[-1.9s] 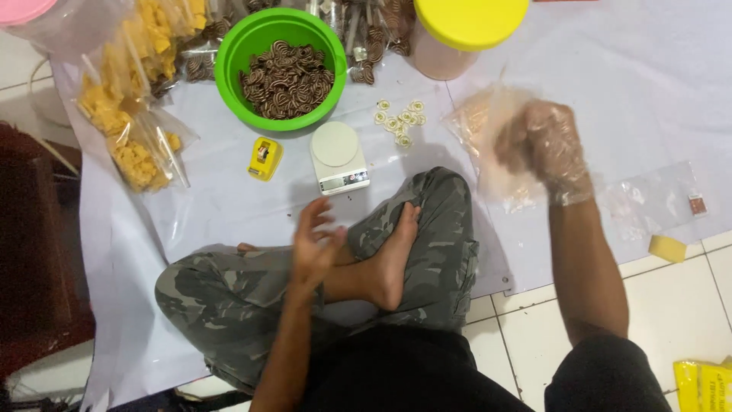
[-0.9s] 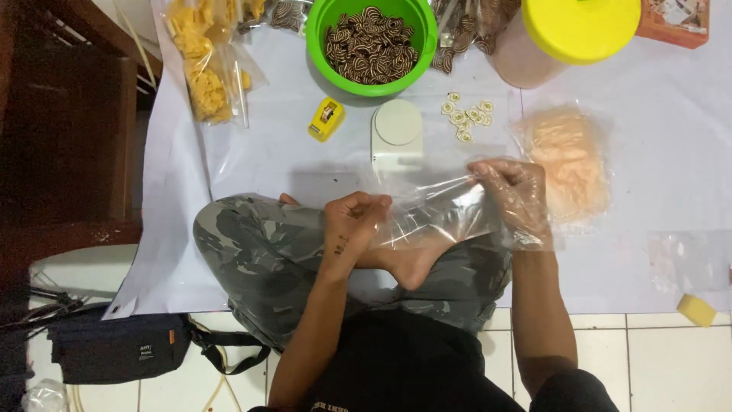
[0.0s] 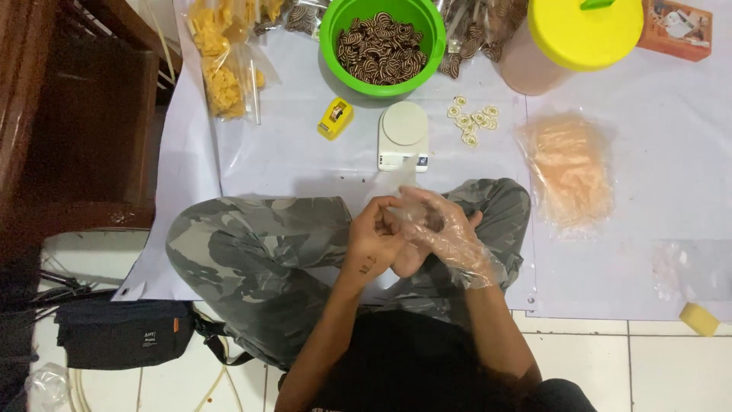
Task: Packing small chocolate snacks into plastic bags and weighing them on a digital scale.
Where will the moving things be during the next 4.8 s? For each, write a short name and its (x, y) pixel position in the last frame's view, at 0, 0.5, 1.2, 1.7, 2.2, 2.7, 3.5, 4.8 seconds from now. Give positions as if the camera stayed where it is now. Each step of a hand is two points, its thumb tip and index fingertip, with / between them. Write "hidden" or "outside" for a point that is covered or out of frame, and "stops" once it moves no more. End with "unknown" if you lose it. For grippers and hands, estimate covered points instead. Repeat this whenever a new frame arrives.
clear plastic bag: (403, 200) (419, 207) (441, 206) (425, 195) (411, 191) (408, 192) (398, 193) (391, 174)
green bowl of chocolate snacks: (382, 41) (382, 41) (385, 42) (390, 51) (387, 59) stops
left hand: (410, 232)/(403, 205) (407, 225)/(398, 195) (374, 90)/(382, 107) (375, 99)/(385, 118) (405, 188)/(393, 172) (383, 191)/(381, 177) (372, 203)/(380, 180) (360, 183)/(366, 167)
right hand: (400, 225)/(407, 192) (441, 206)/(435, 194) (458, 213)/(456, 205) (439, 204)/(436, 196) (417, 191)/(414, 181) (429, 178)/(426, 165) (420, 176)/(420, 172) (418, 168)/(415, 158)

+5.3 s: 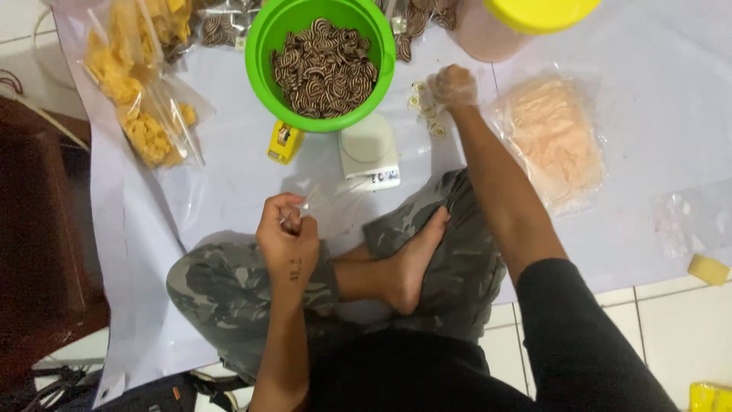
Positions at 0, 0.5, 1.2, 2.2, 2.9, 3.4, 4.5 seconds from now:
clear plastic bag: (337, 200) (350, 190) (353, 172) (320, 226) (346, 222) (322, 276) (338, 271)
small white and gold label: hidden hidden (355, 181) (331, 253) (338, 254) hidden hidden
left hand: (306, 223)/(302, 202) (322, 212)/(320, 191) (322, 189)/(325, 177) (287, 225)/(304, 188) (297, 215)/(302, 199) (302, 253)/(280, 215) (296, 290)/(257, 259)
right hand: (432, 79)/(446, 86) (423, 92)/(425, 87) (360, 182)/(354, 181) (327, 231)/(306, 214) (372, 238)/(316, 220) (353, 265)/(301, 262) (313, 232)/(300, 232)

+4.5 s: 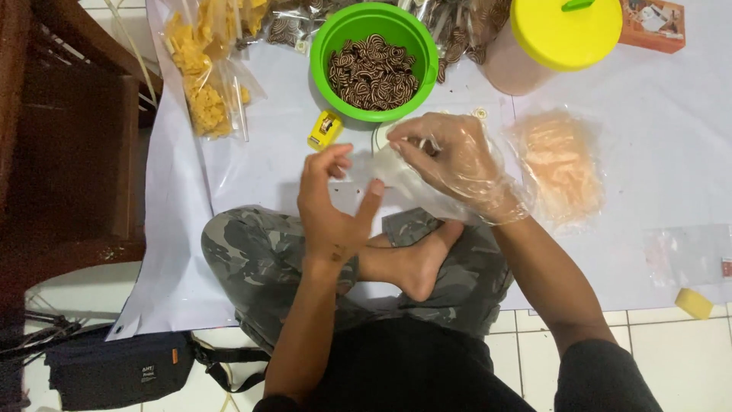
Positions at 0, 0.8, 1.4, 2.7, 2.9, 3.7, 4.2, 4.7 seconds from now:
clear plastic bag: (412, 177) (430, 177) (405, 189) (453, 199) (452, 199) (458, 188) (432, 190) (450, 117)
left hand: (381, 180)/(356, 150) (426, 210)/(417, 209) (399, 198)/(393, 199) (461, 203)/(449, 201) (470, 235)/(458, 228) (468, 252)/(454, 241) (460, 273)/(457, 264) (360, 192)/(357, 167)
right hand: (398, 142)/(389, 138) (418, 131)/(414, 103) (431, 195)/(420, 190) (464, 205)/(446, 189) (444, 175)/(445, 212) (454, 182)/(472, 178) (469, 191)/(452, 183) (527, 62)/(527, 72)

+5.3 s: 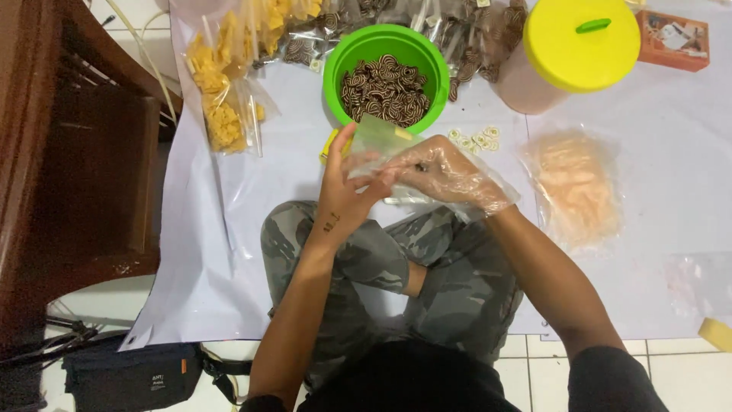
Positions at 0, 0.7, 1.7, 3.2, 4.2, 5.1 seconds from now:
clear plastic bag: (387, 154) (401, 194) (349, 143) (272, 79) (320, 71) (364, 85)
small white and gold label: (403, 134) hidden (326, 142) hidden (334, 74) hidden
handful of striped chocolate snacks: hidden hidden hidden hidden (394, 81) (421, 76)
left hand: (391, 175)/(352, 124) (394, 211)/(345, 155) (319, 124)/(316, 120) (217, 96)/(214, 91) (296, 84)/(294, 72) (356, 99)/(354, 91)
right hand: (389, 177)/(380, 177) (411, 193)/(394, 185) (412, 84)/(404, 81) (356, 124)/(354, 100) (387, 87)/(389, 77) (407, 79)/(409, 72)

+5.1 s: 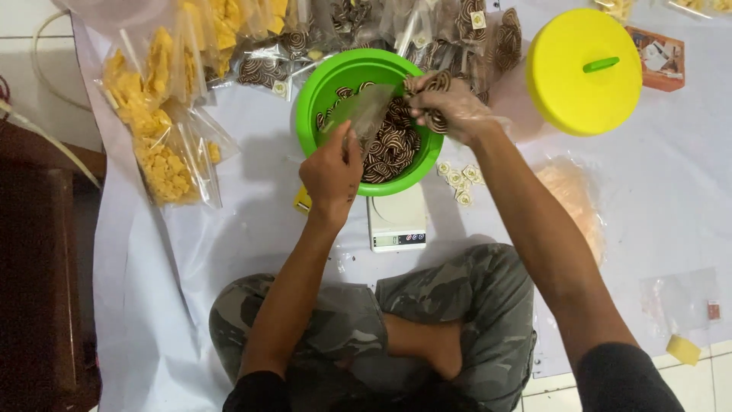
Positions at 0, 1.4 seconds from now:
handful of striped chocolate snacks: (429, 101) (350, 136)
left hand: (350, 137)/(346, 124) (321, 136)/(324, 117)
right hand: (412, 103)/(412, 91) (420, 121)/(404, 106)

